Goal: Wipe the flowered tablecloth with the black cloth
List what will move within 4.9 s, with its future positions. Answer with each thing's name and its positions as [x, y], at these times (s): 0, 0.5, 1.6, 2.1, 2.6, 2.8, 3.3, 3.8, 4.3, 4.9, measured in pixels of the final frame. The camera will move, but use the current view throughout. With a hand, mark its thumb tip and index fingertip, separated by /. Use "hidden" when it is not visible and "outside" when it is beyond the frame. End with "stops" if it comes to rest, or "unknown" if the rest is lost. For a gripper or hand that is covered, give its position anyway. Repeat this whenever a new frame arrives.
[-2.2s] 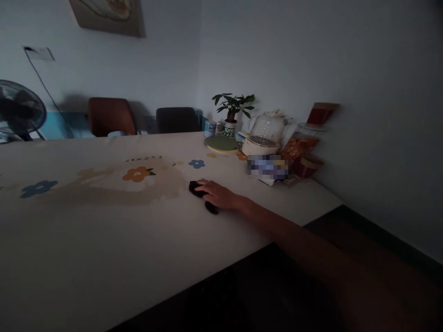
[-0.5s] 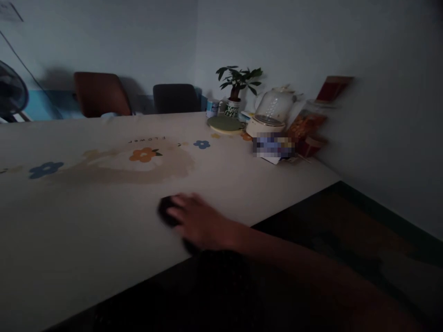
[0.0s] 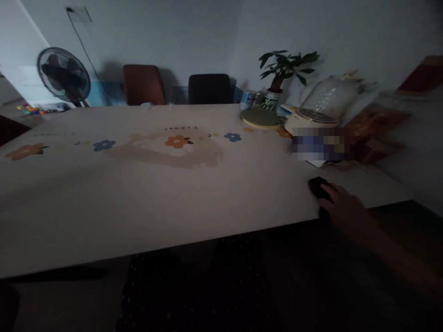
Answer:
black cloth: [322, 194] [207, 204] [191, 191] [73, 173] [25, 179] [46, 195] [190, 207] [134, 193] [13, 188] [40, 230]
right hand: [323, 202]/[313, 206] [196, 219]/[201, 195] [228, 188]/[227, 181] [226, 189]/[223, 186] [225, 189]/[221, 188] [224, 191]/[219, 189] [222, 192]/[218, 189] stops

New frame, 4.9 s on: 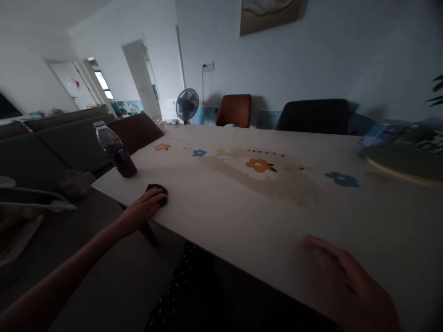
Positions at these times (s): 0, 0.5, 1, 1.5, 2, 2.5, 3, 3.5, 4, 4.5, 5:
black cloth: [155, 196] [104, 186] [166, 206] [312, 253] [287, 263] [279, 249] [217, 213] [193, 179] [193, 180] [212, 193] [229, 211]
left hand: [155, 204]/[163, 197] [113, 180]/[114, 178] unknown

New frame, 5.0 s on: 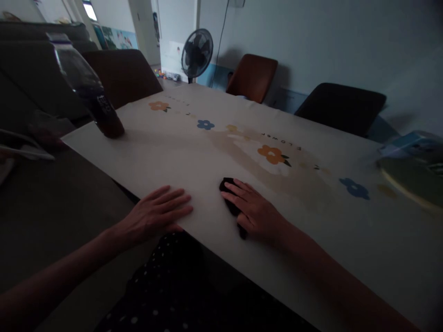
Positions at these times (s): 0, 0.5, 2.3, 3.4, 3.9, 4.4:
black cloth: [233, 202] [215, 220] [243, 215] [236, 119] [198, 114] [148, 129]
left hand: [181, 226]/[194, 208] [156, 208]/[158, 184] [118, 177]/[132, 169] unknown
right hand: [242, 212]/[220, 194] [224, 236]/[202, 211] [242, 221]/[225, 200] [234, 116]/[235, 117] [191, 108]/[195, 108] [145, 130]/[139, 127]

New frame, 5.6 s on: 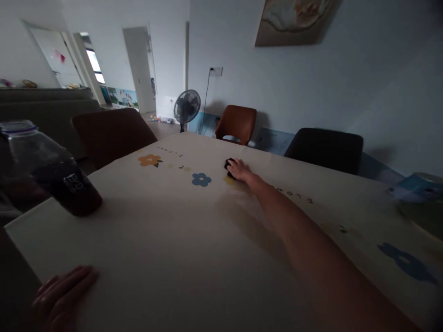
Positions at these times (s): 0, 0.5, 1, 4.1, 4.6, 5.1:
black cloth: [231, 169] [218, 168] [119, 259] [188, 176] [225, 166] [174, 240]
right hand: [226, 167]/[227, 163] [211, 169]/[212, 164] [115, 282]/[107, 257] [186, 179]/[185, 173] [218, 169]/[221, 163] [173, 254]/[165, 232]

